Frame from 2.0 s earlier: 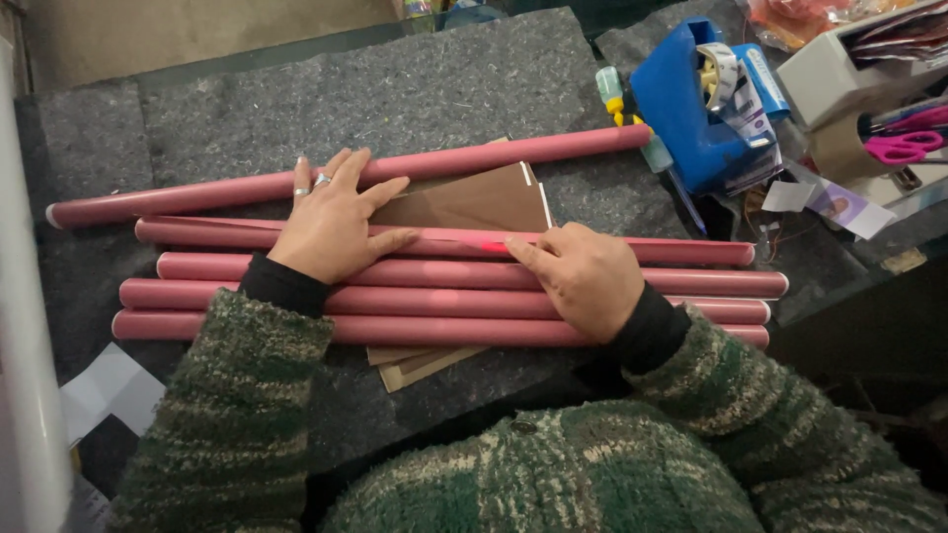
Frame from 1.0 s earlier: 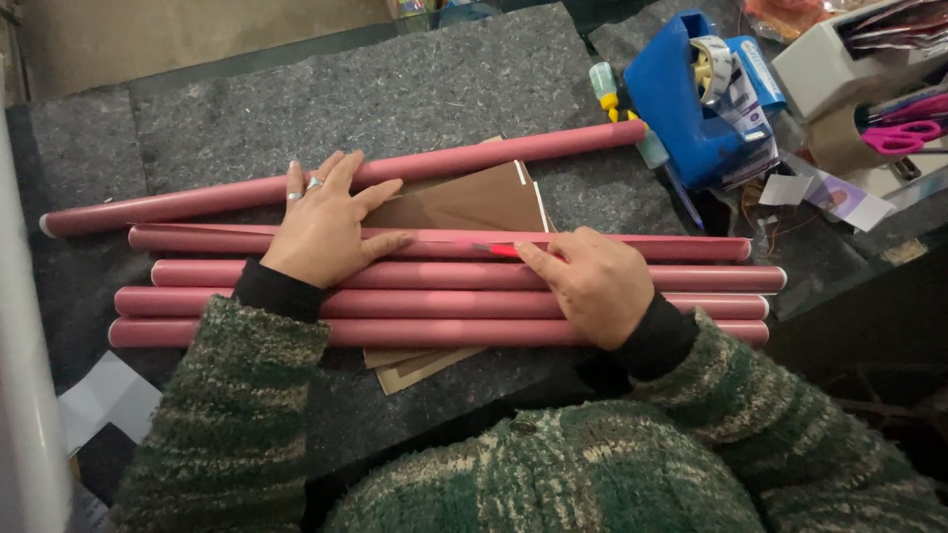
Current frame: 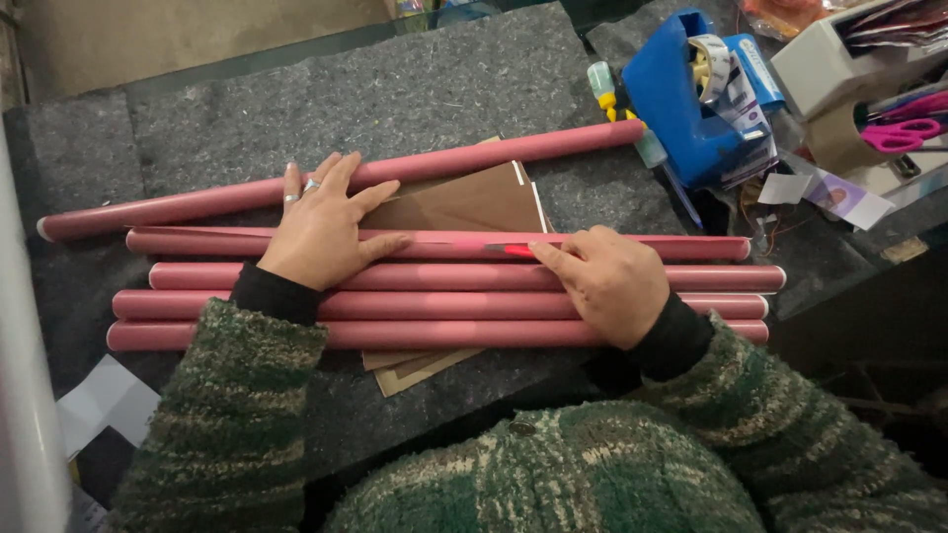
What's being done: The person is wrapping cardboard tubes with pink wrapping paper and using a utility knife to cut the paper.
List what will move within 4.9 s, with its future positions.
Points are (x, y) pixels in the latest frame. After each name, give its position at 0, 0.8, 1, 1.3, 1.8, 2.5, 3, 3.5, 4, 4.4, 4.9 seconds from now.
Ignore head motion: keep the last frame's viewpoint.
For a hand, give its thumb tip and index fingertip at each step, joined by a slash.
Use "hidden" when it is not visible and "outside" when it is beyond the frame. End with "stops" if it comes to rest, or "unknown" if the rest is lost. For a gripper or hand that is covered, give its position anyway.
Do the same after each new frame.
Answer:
right hand: (559, 272)/(533, 247) (560, 271)/(533, 248) (558, 270)/(531, 250) (553, 268)/(526, 249) (552, 270)/(526, 248) (556, 271)/(532, 249) (562, 273)/(540, 251) (553, 269)/(539, 249) (547, 267)/(531, 249) (540, 266)/(529, 246) (549, 272)/(525, 251)

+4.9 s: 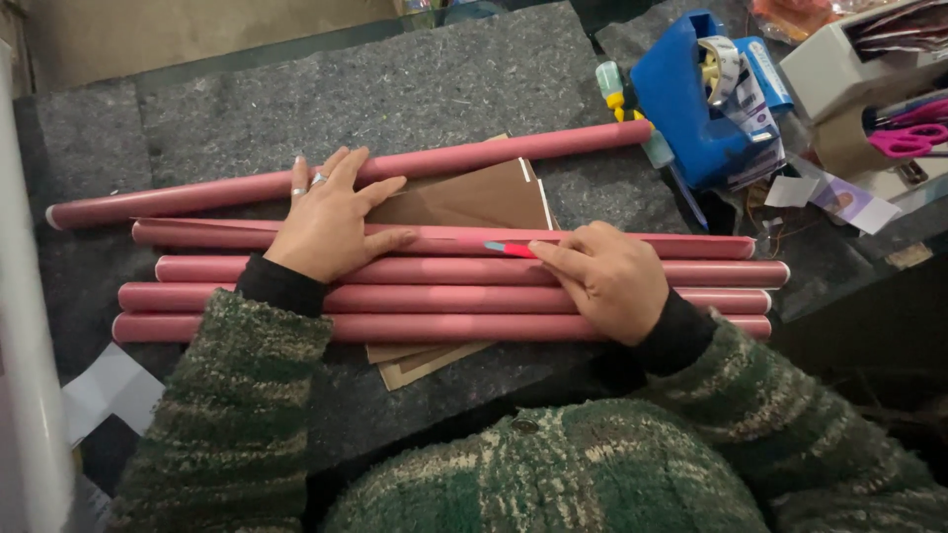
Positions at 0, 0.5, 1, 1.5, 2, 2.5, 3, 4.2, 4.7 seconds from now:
red utility knife: (523, 250) (526, 251) (519, 250) (504, 249) (497, 247) (502, 245) (524, 220) (564, 270) (561, 218)
pink paper roll: (443, 240) (444, 241) (443, 241) (442, 241) (443, 241) (445, 241) (440, 238) (379, 189) (392, 203)
pink paper roll: (472, 271) (472, 271) (472, 271) (472, 271) (472, 271) (472, 271) (472, 271) (472, 271) (457, 231)
left hand: (409, 238)/(398, 181) (411, 239)/(398, 182) (410, 240)/(397, 183) (410, 240)/(398, 182) (409, 242)/(398, 183) (410, 238)/(397, 181) (410, 249)/(396, 186) (361, 211)/(342, 158) (392, 242)/(371, 185)
right hand: (557, 271)/(534, 249) (555, 270)/(535, 249) (548, 269)/(528, 250) (536, 269)/(513, 250) (526, 267)/(506, 249) (529, 270)/(511, 246) (544, 228)/(540, 222) (586, 279)/(563, 256) (579, 228)/(569, 206)

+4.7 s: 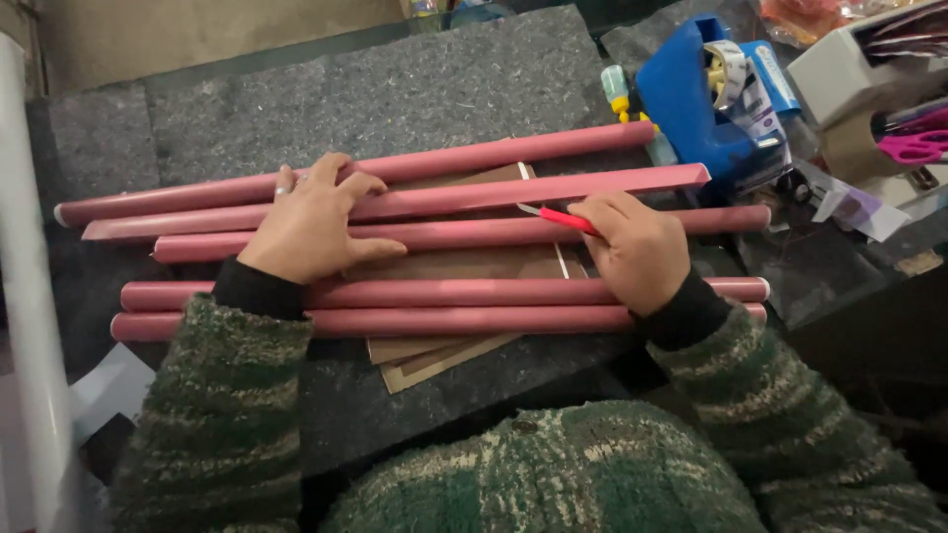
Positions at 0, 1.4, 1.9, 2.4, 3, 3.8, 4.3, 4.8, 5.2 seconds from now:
red utility knife: (567, 221) (555, 235) (531, 265) (539, 258) (473, 267) (446, 264) (445, 264) (452, 264) (459, 265)
pink paper roll: (444, 293) (435, 264) (435, 269) (437, 265) stops
left hand: (397, 244)/(376, 187) (410, 278)/(370, 180) (407, 270)/(373, 182) (403, 277)/(370, 183) stops
right hand: (585, 230)/(575, 209) (551, 250)/(557, 236) (543, 286)/(540, 244) (549, 277)/(548, 246) (513, 283)/(482, 265) (482, 274)/(455, 261) (492, 277)/(460, 260) (500, 279)/(466, 260) (507, 281)/(475, 260)

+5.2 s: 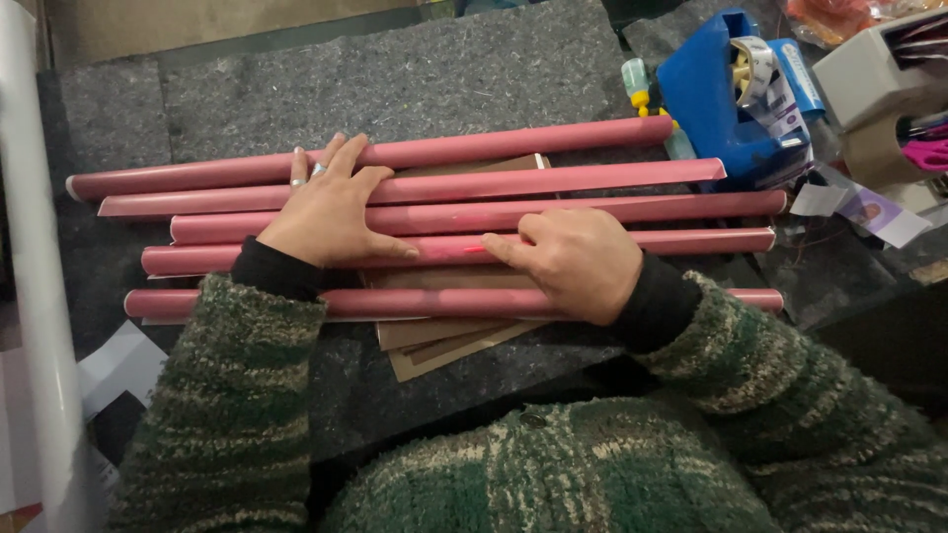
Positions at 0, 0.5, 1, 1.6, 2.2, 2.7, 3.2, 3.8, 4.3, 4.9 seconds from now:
red utility knife: (476, 249) (483, 250) (493, 250) (498, 270) (518, 291) (514, 295) (526, 270) (494, 267) (487, 268) (498, 267)
pink paper roll: (453, 302) (453, 302) (453, 302) (453, 302) (453, 302) (447, 273) (457, 267) stops
right hand: (523, 267)/(491, 245) (532, 266)/(500, 246) (541, 266)/(509, 247) (517, 275)/(508, 248) (531, 291)/(518, 266) (524, 298)/(517, 264) (520, 283)/(534, 242) (515, 286)/(507, 266) (509, 286)/(503, 266) (520, 284)/(520, 270)

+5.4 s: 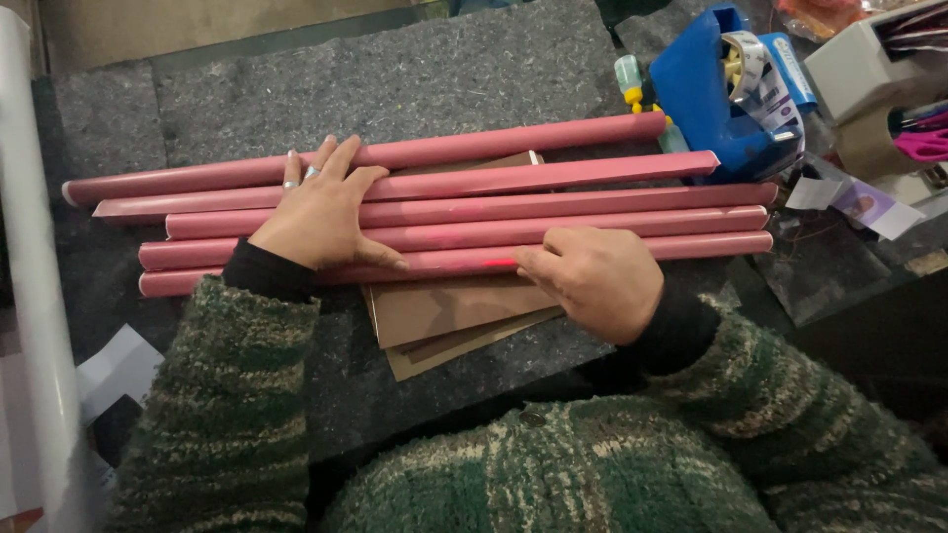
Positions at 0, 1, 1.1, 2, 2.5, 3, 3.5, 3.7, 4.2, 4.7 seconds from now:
red utility knife: (505, 264) (527, 260) (528, 262) (517, 321) (529, 306) (578, 270) (657, 259) (720, 250) (818, 228) (799, 225)
left hand: (402, 269)/(376, 168) (403, 268)/(375, 165) (402, 270)/(375, 166) (404, 258)/(376, 168) (411, 247)/(373, 149) (414, 238)/(380, 142) (407, 229)/(379, 136) (402, 229)/(370, 137) (399, 231)/(364, 140) (393, 207)/(361, 146)
right hand: (526, 279)/(527, 265) (549, 276)/(555, 264) (552, 278)/(552, 261) (542, 326)/(532, 303) (555, 326)/(553, 306) (598, 289)/(588, 280) (666, 279)/(655, 271) (715, 274)/(713, 239) (808, 241)/(815, 225) (782, 241)/(834, 212)

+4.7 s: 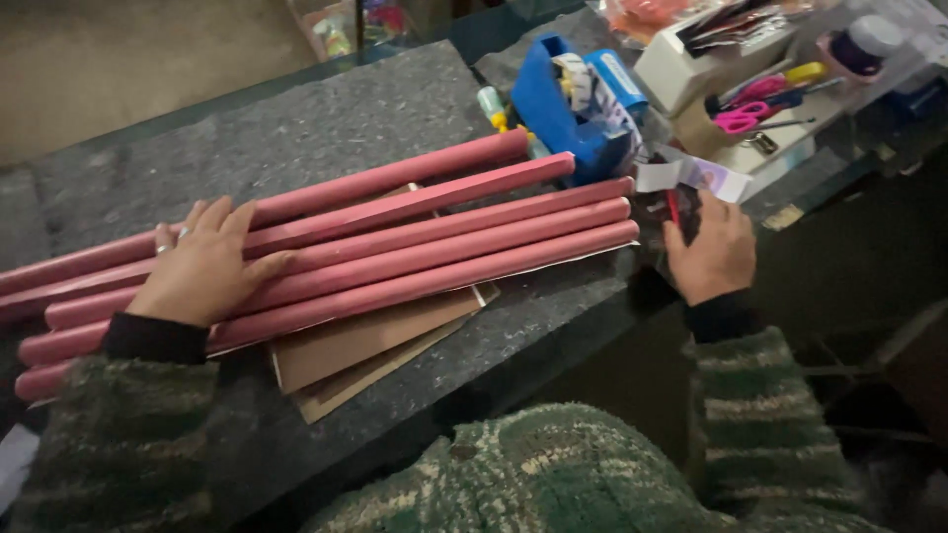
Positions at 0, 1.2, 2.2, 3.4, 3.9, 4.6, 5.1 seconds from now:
pink paper roll: (252, 216) (261, 213) (260, 262) (516, 140) (495, 176) stops
pink paper roll: (289, 235) (300, 229) (287, 273) (510, 165) (453, 131) (459, 148) (459, 148)
pink paper roll: (350, 247) (350, 247) (317, 281) (504, 181) (485, 242) (460, 198) (460, 198)
pink paper roll: (338, 277) (338, 277) (294, 297) (506, 204) (472, 256) (437, 199) (437, 199)
pink paper roll: (341, 303) (341, 303) (308, 304) (515, 218) (461, 217) (368, 232) (348, 224)
left hand: (290, 260)/(250, 207) (315, 364)/(334, 341) (305, 292)/(317, 269) (495, 168)/(496, 164) (417, 179)/(424, 158) (333, 209)/(333, 193) (294, 237)/(298, 212)
right hand: (669, 225)/(703, 191) (353, 219)/(351, 169) (343, 322)/(330, 265) (496, 215)/(512, 144) (469, 204)/(457, 188) (347, 239)/(335, 200) (347, 225)/(347, 161)

